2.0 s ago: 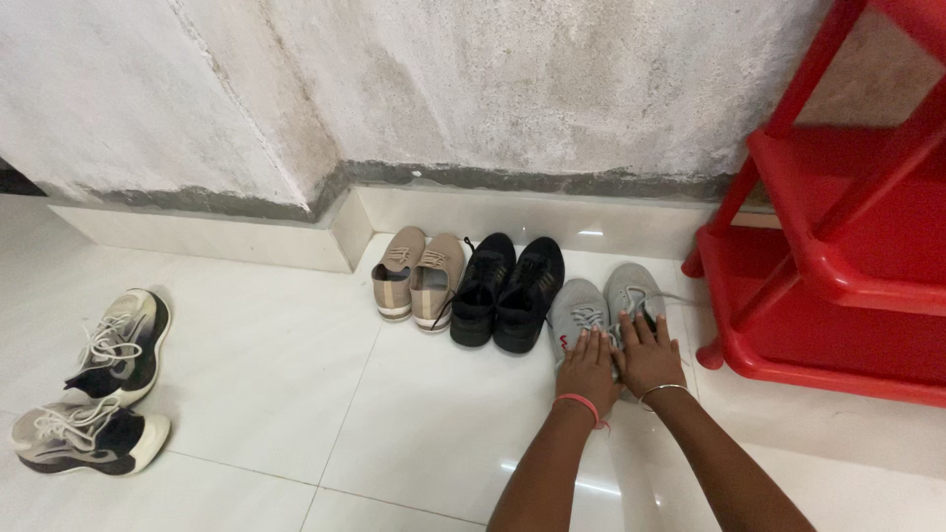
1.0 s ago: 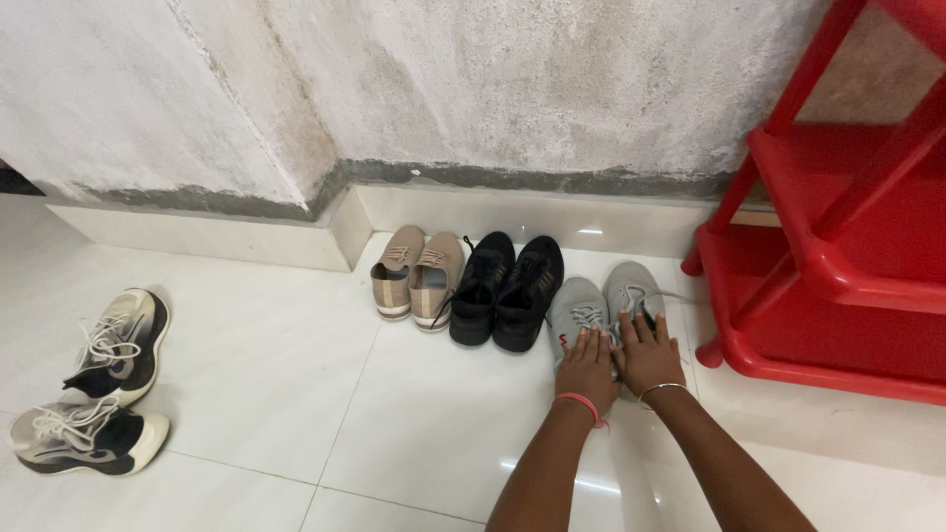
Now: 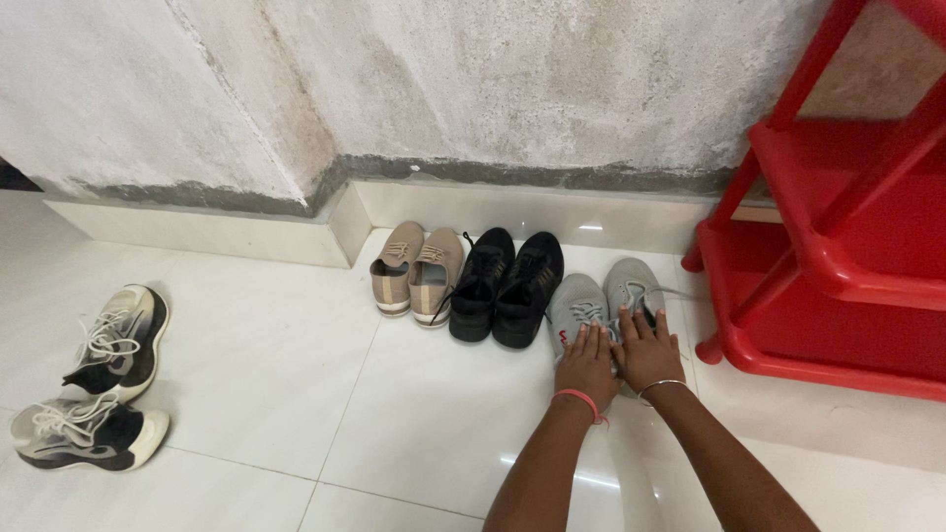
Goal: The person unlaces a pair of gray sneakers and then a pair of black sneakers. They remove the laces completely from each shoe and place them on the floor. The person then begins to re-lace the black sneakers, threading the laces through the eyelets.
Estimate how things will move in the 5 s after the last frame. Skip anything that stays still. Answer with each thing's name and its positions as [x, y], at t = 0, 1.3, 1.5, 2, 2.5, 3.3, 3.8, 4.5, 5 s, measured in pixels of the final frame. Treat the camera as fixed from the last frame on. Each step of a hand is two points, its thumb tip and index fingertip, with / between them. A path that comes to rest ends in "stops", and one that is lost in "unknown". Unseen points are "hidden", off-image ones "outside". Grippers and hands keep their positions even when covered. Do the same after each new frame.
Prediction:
gray sneaker with red logo: [581, 332] [581, 332] [581, 332] [581, 332] [581, 332] [581, 332] [578, 349] [577, 366] [580, 388]
gray sneaker, unlaced: [637, 318] [637, 318] [637, 318] [637, 318] [637, 318] [638, 353] stops
gray shoelace (first): [639, 294] [639, 294] [639, 294] [636, 324] [643, 331] [658, 372] [748, 319] [703, 436] [703, 436]
gray shoelace (second): [587, 313] [587, 313] [587, 313] [587, 313] [587, 313] [587, 313] [587, 313] [584, 343] [589, 364]
left hand: [622, 378]/[602, 327] [620, 388]/[599, 330] [621, 401]/[598, 336] [606, 410]/[607, 347] [604, 404]/[608, 346] [602, 395]/[608, 345] [611, 397]/[610, 344] [616, 408]/[613, 373] [573, 324]/[576, 330]
right hand: [611, 343]/[623, 307] [615, 356]/[629, 320] [616, 360]/[626, 333] [619, 350]/[630, 349] [650, 324]/[651, 334] [639, 368]/[665, 369] [749, 295]/[754, 308] [647, 358]/[662, 349] [606, 402]/[603, 373]

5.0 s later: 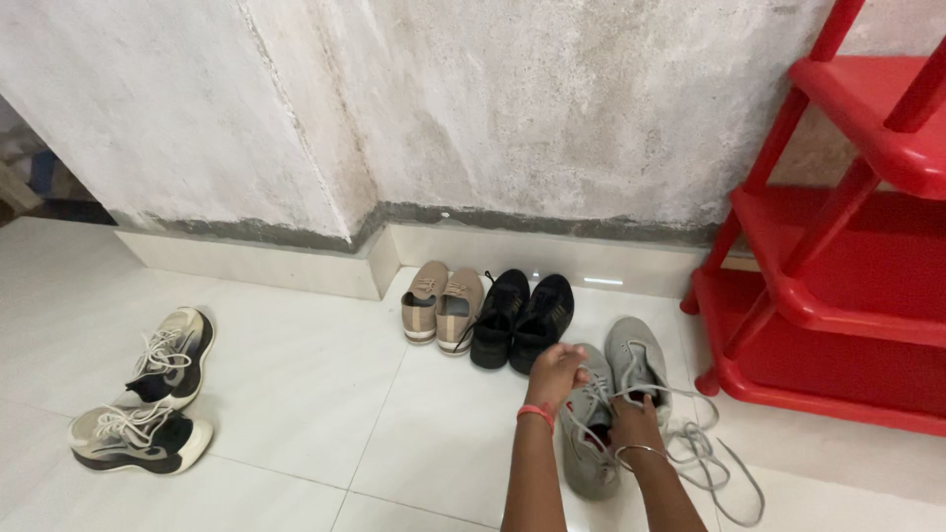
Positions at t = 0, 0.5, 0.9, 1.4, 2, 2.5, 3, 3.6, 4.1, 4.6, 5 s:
gray sneaker with red logo: [588, 421] [583, 419] [587, 421] [585, 423] [586, 424] [582, 423] [578, 421] [581, 435] stops
gray shoelace (second): [597, 390] [622, 393] [641, 387] [597, 396] [589, 394] [562, 393] [584, 391] [564, 401] [551, 404] [506, 397] [537, 403]
left hand: [584, 347]/[587, 353] [595, 398]/[600, 382] [593, 405]/[588, 405] [590, 406]/[586, 400] [577, 390]/[570, 379] [505, 372]/[511, 375] [592, 404]/[589, 397] [511, 373]/[511, 376] [488, 378]/[490, 376] [453, 367]/[460, 365] [581, 427]/[557, 384]
right hand: [613, 429]/[609, 402] [661, 359]/[649, 374] [697, 348]/[721, 320] [611, 422]/[618, 392] [614, 420]/[618, 393] [613, 415]/[619, 391] [607, 420]/[632, 387] [617, 434]/[639, 405] [611, 430]/[610, 418] [628, 450]/[623, 428] [608, 444]/[614, 427]

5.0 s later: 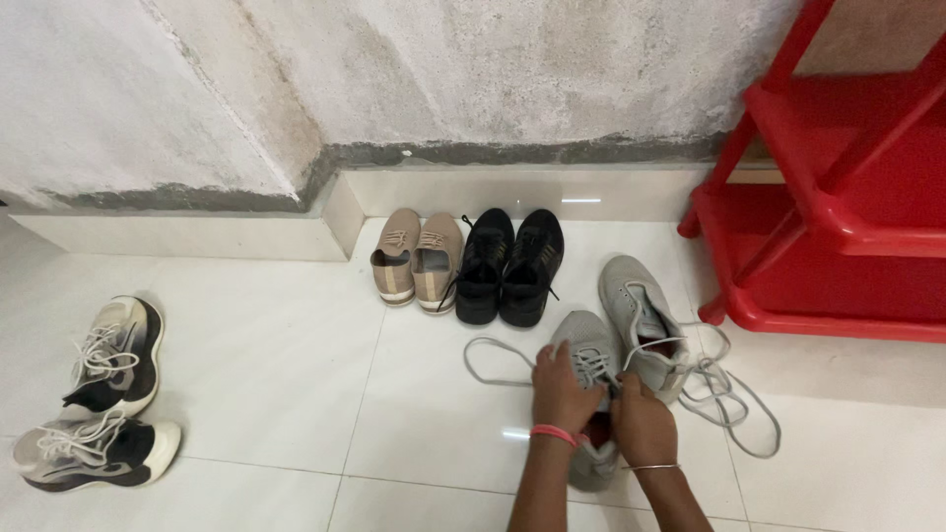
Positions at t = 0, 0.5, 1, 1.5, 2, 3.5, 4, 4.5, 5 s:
gray shoelace (second): [540, 365] [563, 364] [572, 361] [580, 355] [582, 350] [597, 343] [583, 348] [602, 351] [641, 363]
left hand: [591, 387]/[560, 341] [574, 375]/[569, 364] [572, 368]/[564, 360] [575, 368]/[569, 356] [573, 366]/[567, 354] [586, 366]/[587, 357] [515, 336]/[510, 332] [578, 364]/[585, 352] [579, 371]/[579, 351]
right hand: [620, 398]/[625, 377] [591, 386]/[595, 372] [606, 371]/[608, 363] [600, 375]/[602, 371] [598, 367]/[593, 344] [617, 384]/[613, 360] [627, 384]/[624, 362] [610, 392]/[620, 369] [754, 355]/[792, 334]

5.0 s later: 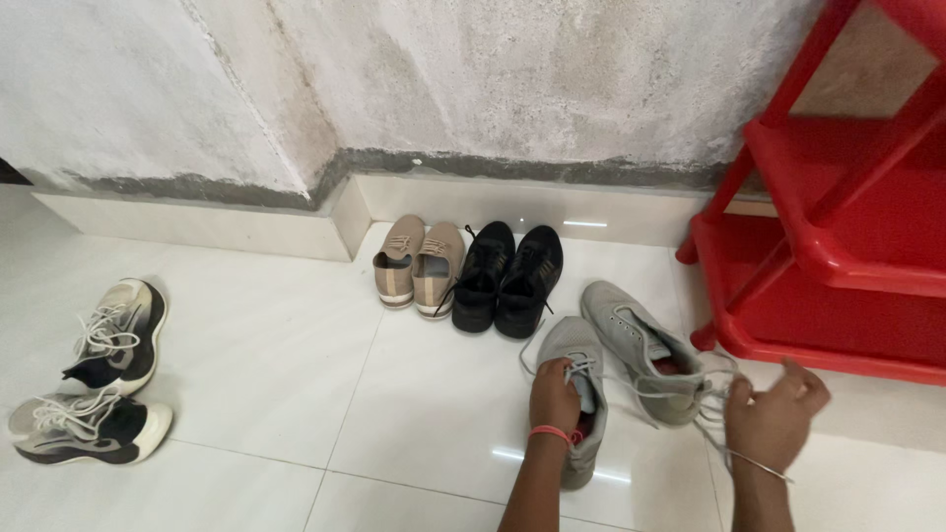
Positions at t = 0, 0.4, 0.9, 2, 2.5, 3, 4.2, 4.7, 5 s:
gray shoelace (second): [628, 380] [568, 367] [607, 372] [572, 369] [606, 376] [580, 376] [581, 371] [539, 361] [547, 359]
left hand: [566, 383]/[568, 364] [560, 375]/[559, 356] [565, 379]/[561, 359] [564, 384]/[557, 361] [571, 370]/[567, 352] [551, 361]/[548, 351] [571, 373]/[569, 372] [480, 342]/[467, 330] [579, 376]/[578, 365]
right hand: [738, 379]/[776, 361] [567, 370]/[571, 366] [625, 364]/[620, 367] [587, 380]/[587, 372] [637, 366]/[656, 344] [600, 401]/[591, 375] [601, 401]/[593, 378] [616, 406]/[612, 382] [605, 407]/[601, 383]

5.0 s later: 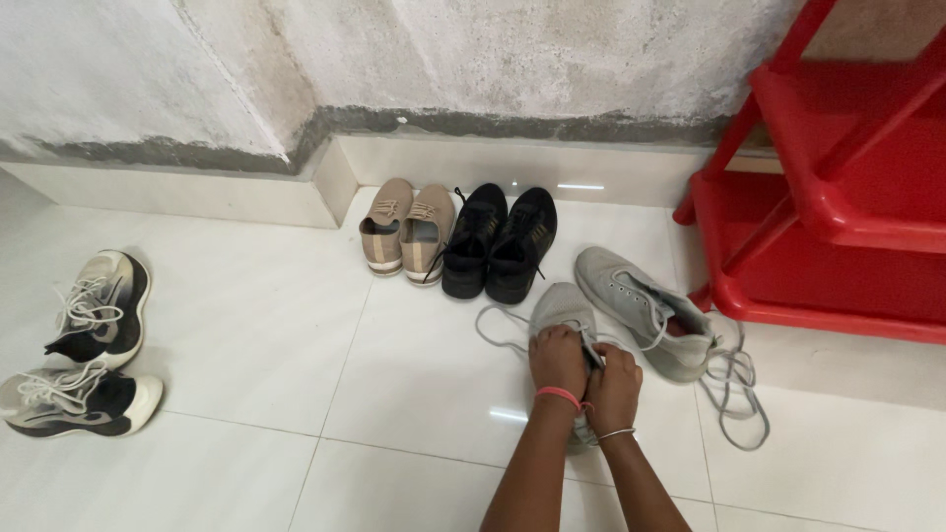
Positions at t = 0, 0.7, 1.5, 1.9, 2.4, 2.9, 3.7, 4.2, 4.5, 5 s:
gray sneaker with red logo: [569, 365] [555, 381] [585, 381] [592, 382] [588, 383] [589, 384] [591, 384] [590, 381] [590, 379] [580, 377]
gray shoelace (second): [540, 325] [521, 339] [563, 344] [591, 347] [573, 345] [581, 338] [652, 359] [626, 350] [668, 362] [608, 352]
left hand: [572, 342]/[571, 331] [471, 334]/[470, 333] [575, 365]/[571, 347] [572, 359]/[568, 348] [573, 361]/[572, 347] [577, 362]/[576, 348] [585, 379]/[580, 334] [580, 374]/[576, 333] [579, 360]/[583, 324] [566, 363]/[552, 314]
right hand: [597, 372]/[594, 348] [596, 379]/[588, 358] [599, 353]/[593, 337] [634, 345]/[637, 341] [599, 345]/[600, 344] [615, 342]/[616, 325] [808, 364]/[831, 358] [644, 341]/[645, 340] [756, 332]/[747, 334] [609, 350]/[615, 347]

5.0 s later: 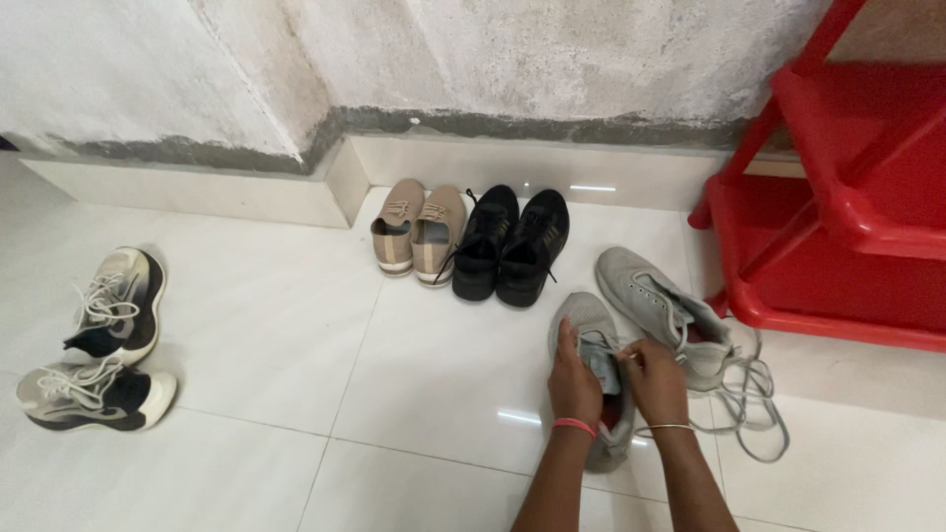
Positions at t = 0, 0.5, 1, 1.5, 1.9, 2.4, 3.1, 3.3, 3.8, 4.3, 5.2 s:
gray sneaker with red logo: [593, 380] [589, 374] [580, 383] [583, 381] [585, 389] [576, 386] [580, 384] [578, 382] stops
gray shoelace (second): [621, 355] [613, 340] [582, 340] [603, 339] [600, 340] [543, 343] [580, 339] [579, 337] [564, 338] [563, 339] [558, 331]
left hand: [578, 365]/[565, 316] [601, 348]/[593, 341] [522, 339]/[515, 333] [582, 334]/[579, 329] [580, 327]/[581, 330] [483, 302]/[463, 298] [567, 350]/[571, 335] [568, 348]/[573, 330] [534, 323]/[532, 322] [551, 339]/[547, 342] [548, 345]/[530, 334]
right hand: [622, 353]/[629, 350] [616, 362]/[611, 345] [621, 357]/[618, 350] [618, 359]/[617, 352] [620, 363]/[618, 356] [615, 359]/[615, 362] [616, 359]/[616, 365] [617, 358]/[616, 364] [617, 360]/[616, 365] [606, 356]/[606, 363] [617, 357]/[617, 348]

